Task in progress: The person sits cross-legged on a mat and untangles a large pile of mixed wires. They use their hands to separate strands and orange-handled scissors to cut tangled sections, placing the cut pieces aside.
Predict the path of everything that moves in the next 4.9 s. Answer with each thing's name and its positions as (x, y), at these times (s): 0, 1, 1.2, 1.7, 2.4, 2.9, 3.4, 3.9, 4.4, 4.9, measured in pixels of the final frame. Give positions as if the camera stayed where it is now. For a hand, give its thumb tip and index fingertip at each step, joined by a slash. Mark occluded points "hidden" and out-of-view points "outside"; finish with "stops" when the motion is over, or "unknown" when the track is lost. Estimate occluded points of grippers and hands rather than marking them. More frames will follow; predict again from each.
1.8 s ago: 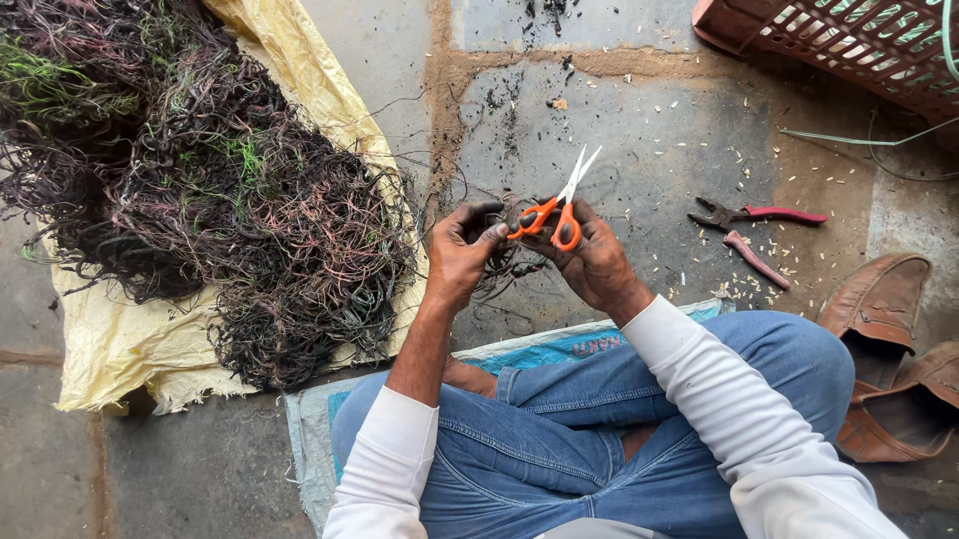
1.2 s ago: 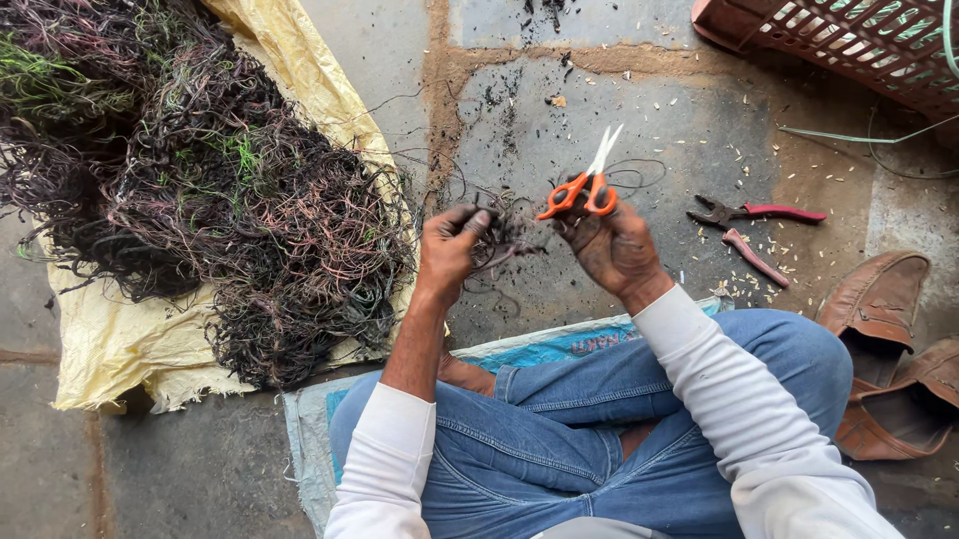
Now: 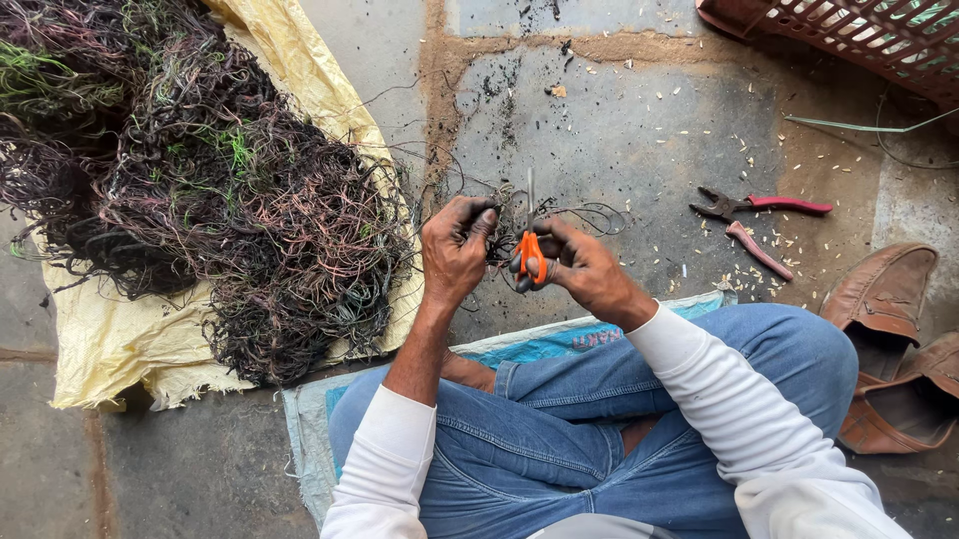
orange-handled scissors: (530, 249) (535, 257) (537, 257) (556, 235) (556, 232) (586, 204) (542, 249) (606, 177) (621, 168) (576, 263)
left hand: (493, 210)/(494, 207) (511, 222)/(506, 218) (513, 222)/(510, 215) (482, 206)/(483, 212) (487, 209)/(480, 213) (498, 269)/(493, 222) (507, 247)/(492, 237) (513, 252)/(504, 241) (506, 244)/(503, 234) (500, 231)/(498, 219)
right hand: (532, 264)/(522, 233) (544, 270)/(518, 252) (546, 270)/(521, 251) (566, 250)/(539, 231) (582, 251)/(539, 225) (599, 221)/(567, 190) (554, 266)/(531, 241) (623, 191)/(584, 174) (645, 182)/(599, 159) (575, 281)/(560, 242)

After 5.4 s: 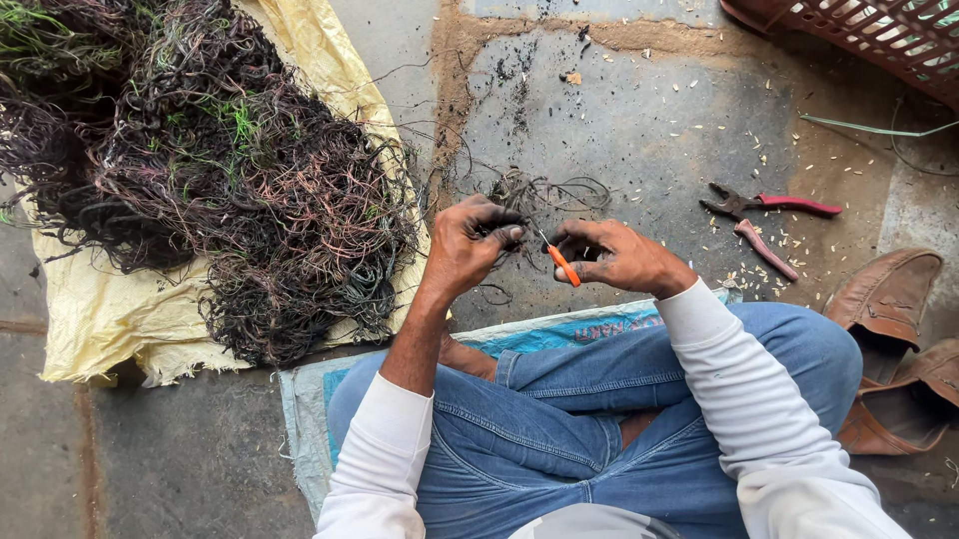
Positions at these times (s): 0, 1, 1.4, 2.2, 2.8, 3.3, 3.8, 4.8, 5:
left hand: (519, 232)/(519, 217) (517, 234)/(520, 222) (516, 233)/(520, 222) (516, 235)/(518, 224) (514, 237)/(516, 226) (514, 237)/(514, 227) (516, 240)/(509, 236) (512, 236)/(515, 228) (512, 236)/(514, 228)

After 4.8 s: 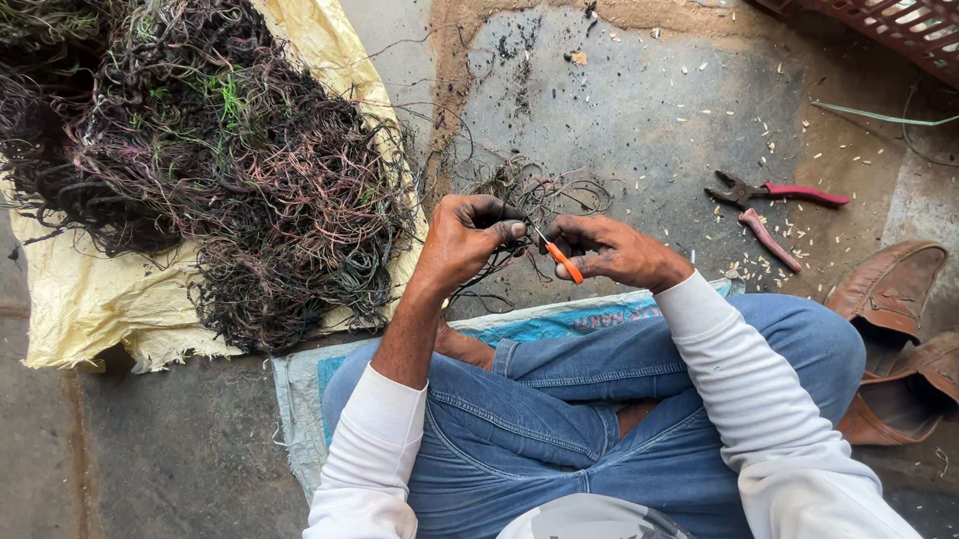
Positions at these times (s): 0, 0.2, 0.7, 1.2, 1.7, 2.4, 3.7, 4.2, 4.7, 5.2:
orange-handled scissors: (557, 255) (557, 256) (616, 202) (634, 202) (666, 180) stops
small tangle of dark wires: (526, 210) (526, 209) (517, 205) (497, 189) (497, 193) (501, 191) hidden (475, 181) (481, 176) (544, 129)
left hand: (520, 228)/(522, 219) (519, 228)/(521, 220) (505, 214)/(507, 208) (470, 190)/(469, 192) (477, 194)/(474, 192) (472, 184)/(461, 175) unknown
right hand: (561, 276)/(547, 248) (561, 278)/(547, 248) (608, 222)/(604, 189) (642, 194)/(652, 183) (531, 237)/(524, 211) (584, 194)/(584, 190) outside outside unknown

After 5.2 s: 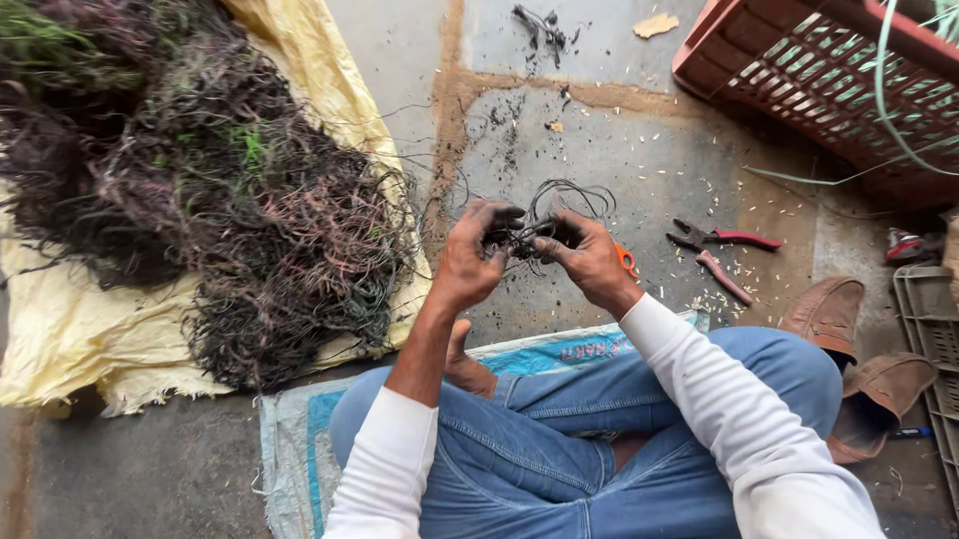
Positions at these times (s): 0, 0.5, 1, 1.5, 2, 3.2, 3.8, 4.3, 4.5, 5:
small tangle of dark wires: (523, 237) (537, 240) (508, 233) (491, 231) (499, 222) (514, 240) (519, 246) (530, 257) (533, 256) (524, 247)
left hand: (505, 249)/(514, 209) (526, 250)/(511, 235) (498, 234)/(489, 231) (477, 221)/(462, 211) (490, 225)/(476, 228) (509, 241)/(503, 237) (499, 234)/(497, 235) (518, 250)/(520, 243) (544, 267)/(529, 249) (534, 268)/(522, 253)
right hand: (537, 244)/(537, 236) (557, 241)/(558, 233) (563, 243)/(558, 236) (602, 248)/(598, 239) (627, 209)/(628, 208) (549, 253)/(546, 214) (544, 256)/(548, 253) (560, 247)/(564, 247) (561, 250)/(562, 251) (546, 275)/(551, 276)

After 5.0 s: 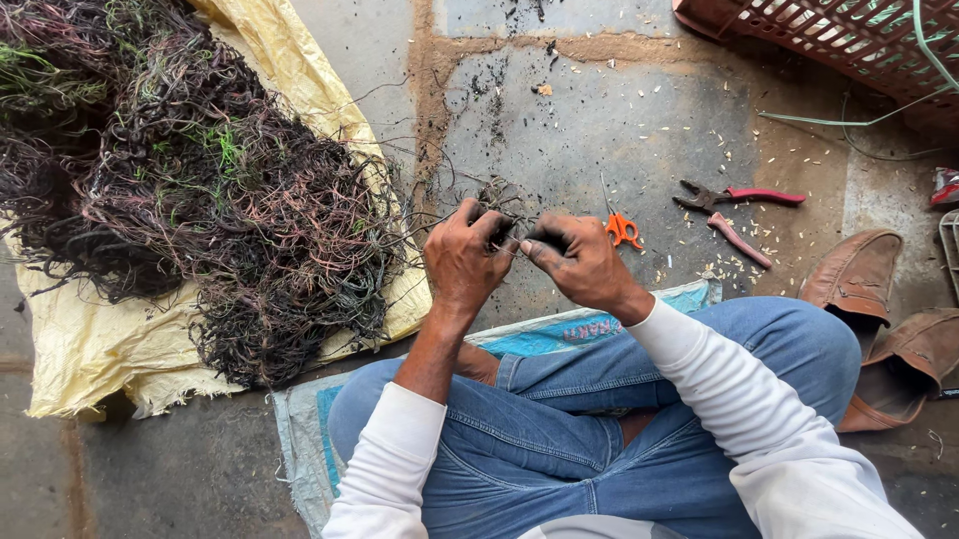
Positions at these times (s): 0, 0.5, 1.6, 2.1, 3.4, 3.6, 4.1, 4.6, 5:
left hand: (516, 240)/(502, 226) (499, 227)/(479, 214) (500, 220)/(477, 208) (509, 230)/(476, 221) (513, 229)/(475, 195) (520, 245)/(509, 203) (525, 258)/(502, 224) (508, 238)/(506, 229) (508, 233)/(504, 226)
right hand: (524, 247)/(532, 248) (509, 265)/(516, 264) (535, 223)/(525, 233) (535, 232)/(525, 238) (547, 215)/(534, 206) (564, 191)/(552, 189) (574, 184)/(565, 195) (562, 194)/(555, 200) (572, 188)/(563, 199)

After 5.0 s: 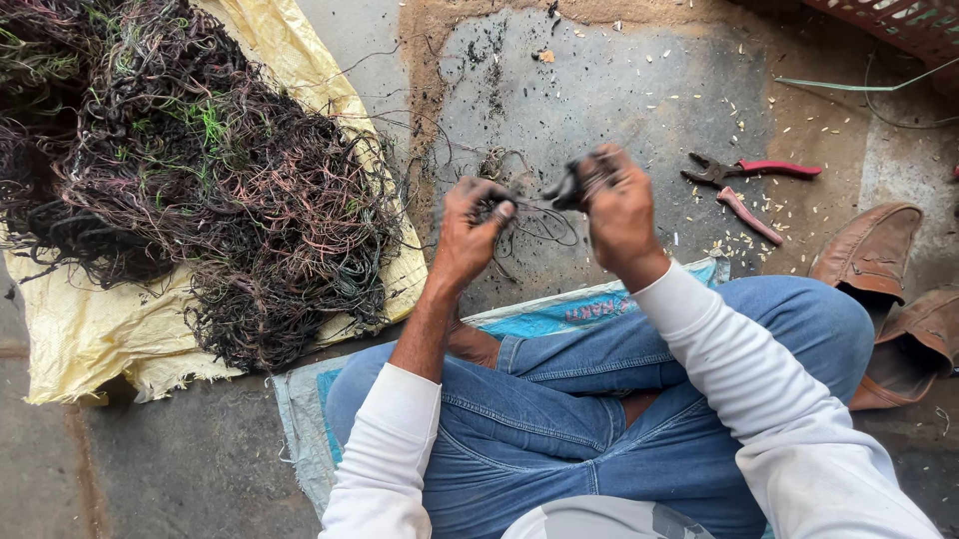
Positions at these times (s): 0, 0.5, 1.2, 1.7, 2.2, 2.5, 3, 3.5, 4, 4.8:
left hand: (516, 209)/(512, 202) (526, 218)/(512, 207) (474, 187)/(480, 192) (509, 224)/(511, 208) (482, 191)/(480, 190) (472, 185)/(469, 187) (482, 188)/(476, 188) (507, 217)/(495, 203) (489, 197)/(486, 192) (508, 209)/(501, 200)
right hand: (583, 161)/(574, 174) (591, 151)/(581, 159) (560, 191)/(553, 196) (599, 155)/(586, 162) (566, 185)/(559, 192) (528, 222)/(522, 227) (587, 156)/(576, 157) (605, 139)/(578, 145) (614, 146)/(594, 159) (542, 183)/(538, 167)

